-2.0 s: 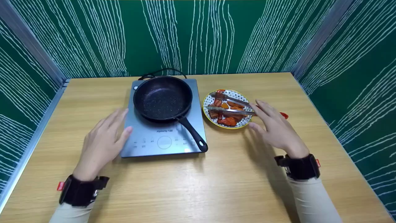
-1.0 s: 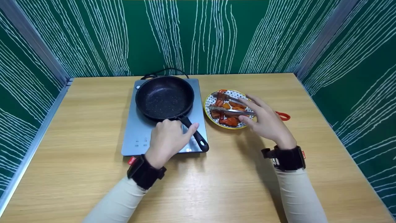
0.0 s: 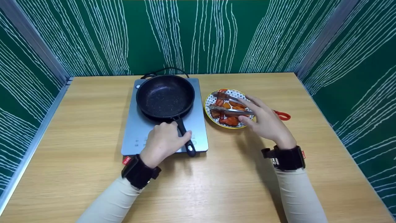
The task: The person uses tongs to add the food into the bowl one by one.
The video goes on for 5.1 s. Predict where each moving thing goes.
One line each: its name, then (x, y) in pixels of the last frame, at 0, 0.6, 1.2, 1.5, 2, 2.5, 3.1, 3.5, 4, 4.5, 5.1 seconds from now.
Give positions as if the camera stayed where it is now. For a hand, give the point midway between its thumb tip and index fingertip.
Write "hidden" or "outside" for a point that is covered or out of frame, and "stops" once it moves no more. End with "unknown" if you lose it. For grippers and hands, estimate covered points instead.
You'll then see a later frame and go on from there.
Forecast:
metal tongs with red handles: (246, 108) (246, 108) (246, 108) (246, 108) (246, 108) (246, 108) (246, 108) (247, 109) (246, 111) (251, 108) (250, 119)
left hand: (192, 133) (173, 135) (154, 129) (147, 126) (144, 123) stops
right hand: (247, 107) (247, 106) (246, 107) (247, 107) (247, 107) (253, 104) (262, 107) (259, 107) (259, 112) (262, 110) (259, 120)

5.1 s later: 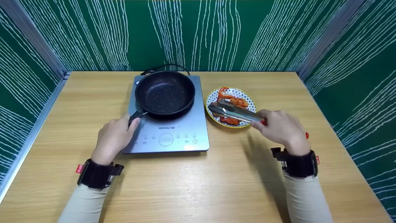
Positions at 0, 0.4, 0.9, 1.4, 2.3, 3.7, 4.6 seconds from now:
metal tongs with red handles: (254, 118) (251, 120) (246, 121) (247, 120) (245, 122) (249, 109) (200, 89)
brown rectangular meat piece: (215, 111) (215, 111) (215, 111) (212, 106) (213, 106) (209, 92) (167, 85)
right hand: (261, 119) (259, 122) (255, 122) (255, 120) (256, 127) (257, 109) (211, 90)

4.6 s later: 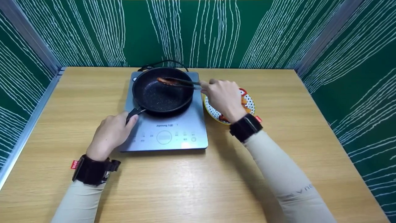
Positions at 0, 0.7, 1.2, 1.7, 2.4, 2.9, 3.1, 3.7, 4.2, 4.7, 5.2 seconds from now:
metal tongs with red handles: (199, 86) (192, 84) (194, 85) (200, 85) (196, 86) (228, 82) (250, 92) (261, 114) (260, 118) (253, 117) (256, 118)
right hand: (211, 87) (201, 81) (201, 83) (209, 84) (205, 85) (236, 82) (255, 91) (270, 115) (265, 119) (258, 119) (262, 120)

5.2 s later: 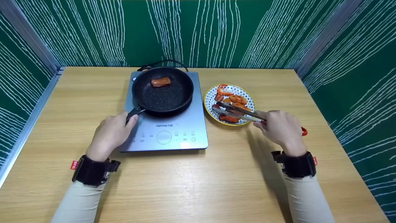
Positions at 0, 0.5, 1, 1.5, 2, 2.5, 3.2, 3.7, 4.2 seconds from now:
metal tongs with red handles: (256, 118) (255, 116) (256, 116) (257, 113) (247, 100) (207, 90) (181, 92) (185, 93) (185, 94)
dark red chicken wing: (218, 107) (219, 105) (220, 106) (222, 100) (209, 80) (172, 84) (152, 88) stops
right hand: (262, 120) (262, 119) (262, 118) (264, 114) (254, 100) (215, 90) (188, 91) (191, 92) (193, 93)

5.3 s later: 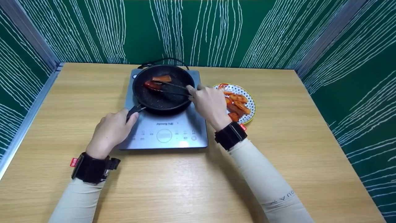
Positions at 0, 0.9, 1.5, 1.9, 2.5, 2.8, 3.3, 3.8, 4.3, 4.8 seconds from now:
metal tongs with red handles: (189, 92) (259, 95) (263, 105) (257, 108) (250, 111) (250, 111) (252, 112) (252, 112) stops
right hand: (197, 88) (266, 95) (268, 105) (261, 109) (256, 112) (256, 113) (257, 112) (258, 113) (257, 116) (258, 117)

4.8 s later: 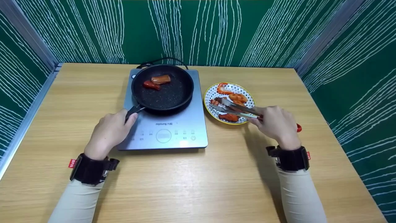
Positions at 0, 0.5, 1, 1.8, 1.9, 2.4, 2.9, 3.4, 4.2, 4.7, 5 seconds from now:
metal tongs with red handles: (252, 114) (253, 113) (258, 111) (254, 103) (252, 103) (232, 97) (211, 92) (206, 90) (206, 89) (216, 87) (245, 91)
small striped pork piece: (214, 102) (214, 102) (217, 98) (209, 84) (206, 83) (185, 82) (172, 86) (166, 87) stops
right hand: (258, 117) (259, 116) (262, 112) (261, 103) (259, 103) (236, 97) (219, 93) (210, 90) (211, 89) (221, 87) (250, 89)

